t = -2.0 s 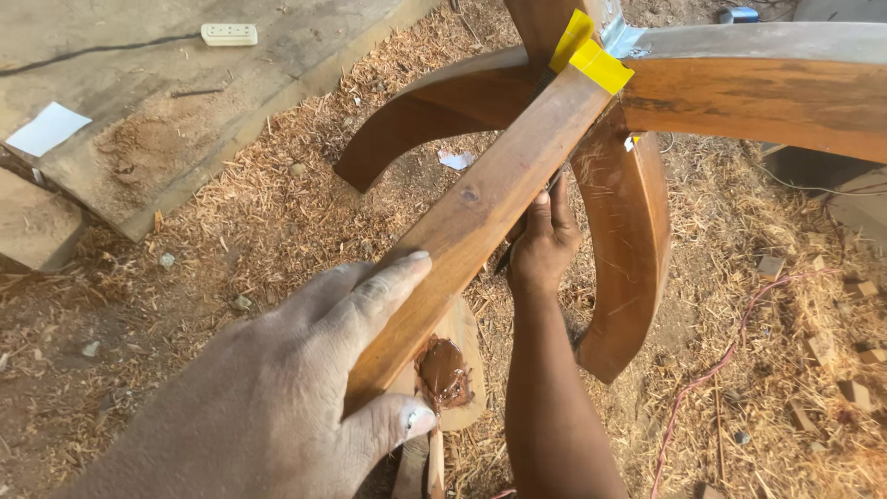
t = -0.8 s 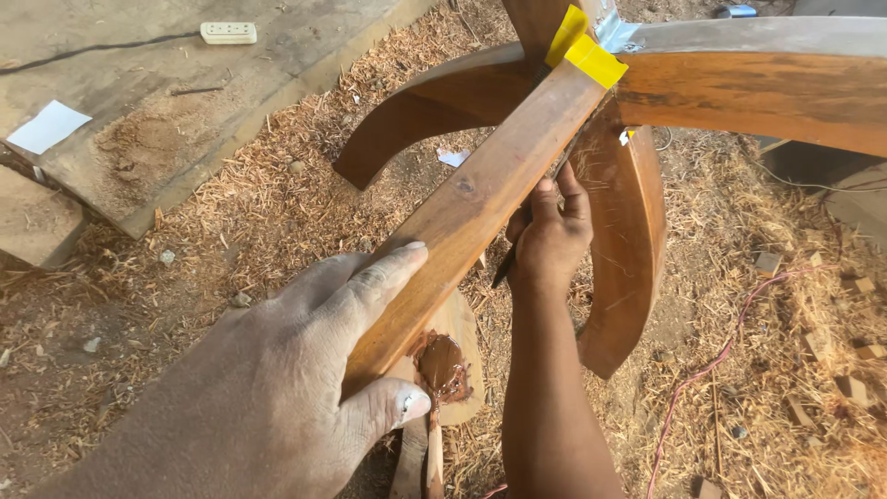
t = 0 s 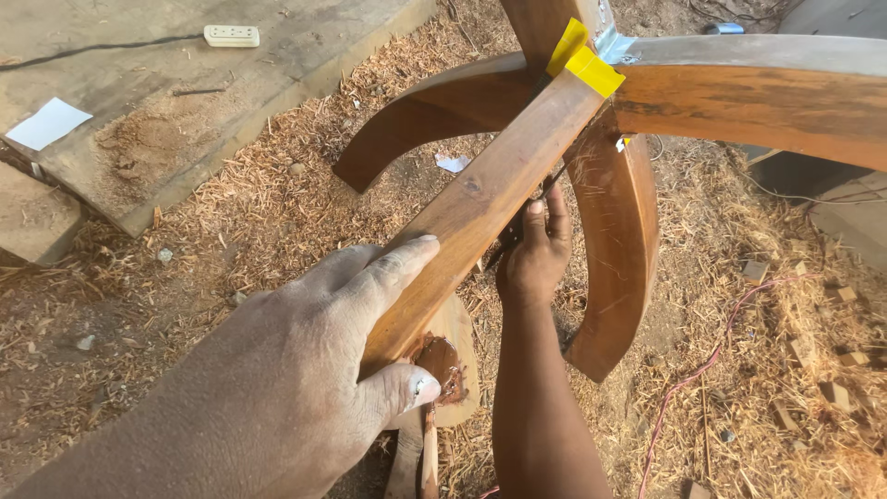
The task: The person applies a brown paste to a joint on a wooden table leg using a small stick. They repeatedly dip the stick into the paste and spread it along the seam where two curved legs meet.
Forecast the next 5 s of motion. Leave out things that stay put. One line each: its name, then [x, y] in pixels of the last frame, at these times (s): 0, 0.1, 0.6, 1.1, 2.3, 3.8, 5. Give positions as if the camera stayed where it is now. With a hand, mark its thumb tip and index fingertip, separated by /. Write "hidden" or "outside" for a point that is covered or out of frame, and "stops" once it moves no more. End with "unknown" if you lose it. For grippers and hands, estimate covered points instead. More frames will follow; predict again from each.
right hand: [538, 205]/[548, 180] [539, 206]/[548, 185] [551, 186]/[555, 166] stops

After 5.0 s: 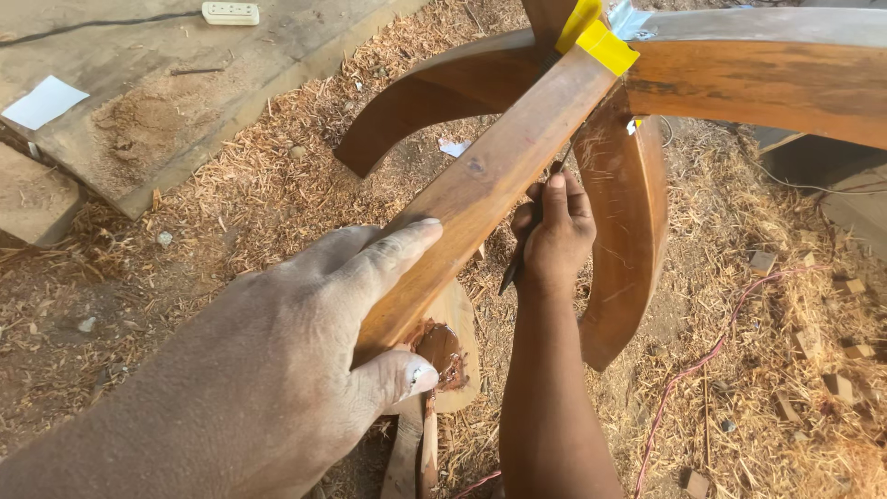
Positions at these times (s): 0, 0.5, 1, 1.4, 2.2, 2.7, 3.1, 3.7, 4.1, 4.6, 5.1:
black-handled knife: [547, 186] [541, 188] [545, 182] [551, 176] [542, 180] [554, 167] [546, 177] [547, 182] [544, 180] [535, 186] [537, 186]
right hand: [559, 179]/[551, 168] [555, 169]/[555, 154] [556, 175]/[551, 160] [562, 166]/[552, 162] [557, 168]/[552, 161] [558, 168]/[555, 145] [553, 178]/[546, 163] [555, 182]/[544, 175] [552, 175]/[547, 165] [548, 166]/[548, 147] [553, 159]/[548, 145]

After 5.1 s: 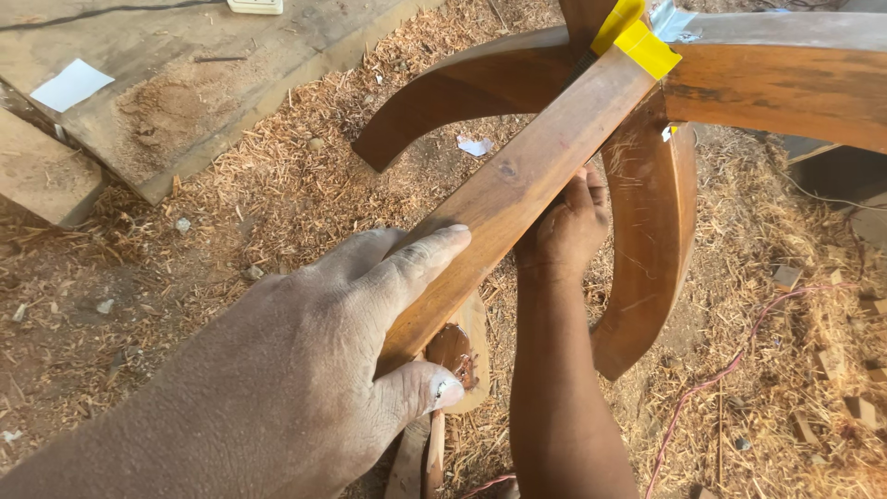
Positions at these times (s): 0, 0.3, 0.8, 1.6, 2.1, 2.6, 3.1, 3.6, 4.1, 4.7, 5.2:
black-handled knife: [561, 194] [572, 183] [565, 189] [560, 195] [561, 196] [555, 199] [566, 189] [576, 177] [577, 177] [584, 187] [581, 175]
right hand: [580, 167]/[574, 152] [591, 160]/[587, 148] [580, 172]/[581, 149] [573, 178]/[580, 155] [581, 170]/[584, 151] [571, 177]/[576, 159] [578, 171]/[580, 152] [588, 166]/[590, 146] [578, 178]/[583, 160] [585, 186]/[588, 165] [582, 178]/[585, 156]

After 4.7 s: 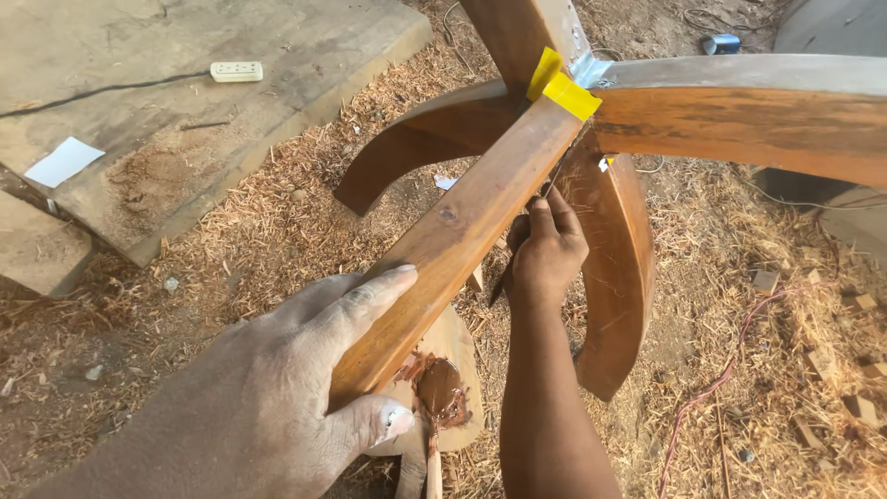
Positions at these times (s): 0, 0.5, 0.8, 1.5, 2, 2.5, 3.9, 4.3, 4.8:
black-handled knife: [539, 202] [535, 192] [530, 197] [534, 193] [543, 202] [546, 196] [549, 194] [547, 184] [561, 205]
right hand: [540, 202]/[541, 182] [536, 195]/[537, 174] [533, 198]/[533, 177] [536, 200]/[538, 181] [544, 202]/[549, 179] [550, 192]/[560, 167] [552, 196]/[562, 171] [545, 191]/[558, 167] [566, 207]/[574, 186]

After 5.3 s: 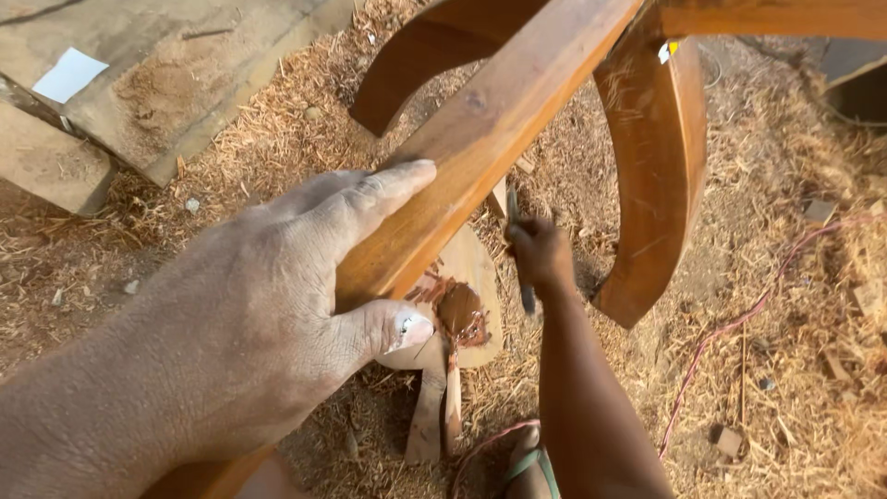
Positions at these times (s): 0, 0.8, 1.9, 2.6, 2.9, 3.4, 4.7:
black-handled knife: [516, 233] [559, 215] [425, 93] [422, 113] [413, 127] [417, 130] [450, 81]
small wooden stick: [453, 394] [453, 394] [454, 370] [480, 364] [481, 357] [484, 359] [465, 375]
left hand: [405, 323]/[390, 189] [486, 411]/[463, 230] [440, 217]/[434, 188] [435, 225]/[429, 196] [439, 216]/[433, 188] [436, 219]/[430, 186] [423, 233]/[428, 211]
right hand: [515, 234]/[511, 231] [620, 183]/[604, 193] [455, 383]/[467, 382] [485, 379]/[493, 374] [493, 369]/[496, 368] [506, 375]/[503, 369] [476, 376]/[471, 370]

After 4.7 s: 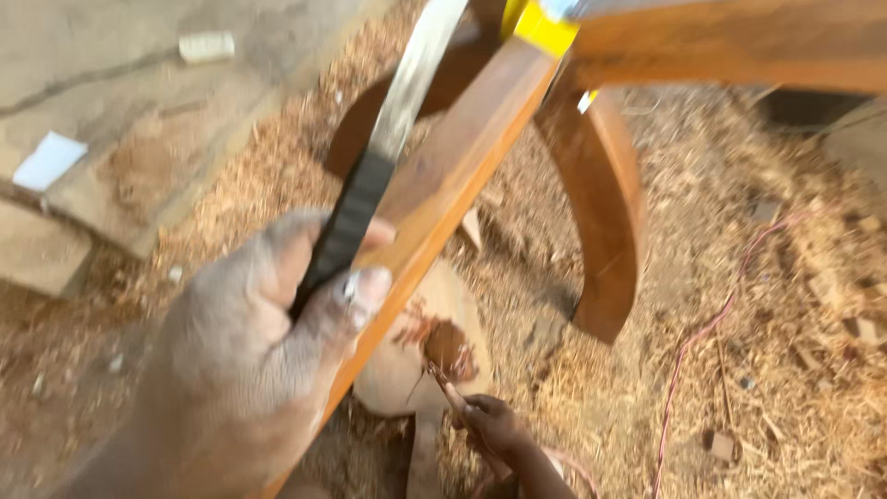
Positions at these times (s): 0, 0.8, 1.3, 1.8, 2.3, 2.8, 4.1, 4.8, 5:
black-handled knife: [380, 155] [367, 176] [379, 181] [369, 172] [371, 176] [380, 164] [375, 144] [357, 169] [364, 160]
small wooden stick: [457, 402] [533, 181] [526, 158] [543, 160] [522, 161] [523, 181] [483, 356] [547, 142] [547, 130]
left hand: [369, 278]/[376, 258] [357, 301]/[346, 262] [363, 303]/[355, 266] [360, 296]/[351, 258] [359, 297]/[355, 262] [382, 283]/[372, 257] [378, 275]/[374, 247] [360, 294]/[351, 258] [368, 291]/[357, 257]
right hand: [466, 401]/[461, 396] [530, 193]/[535, 171] [515, 171]/[532, 162] [530, 189]/[542, 178] [507, 184]/[522, 180] [514, 208]/[526, 198] [489, 355]/[481, 345] [532, 171]/[557, 145] [526, 161]/[553, 140]

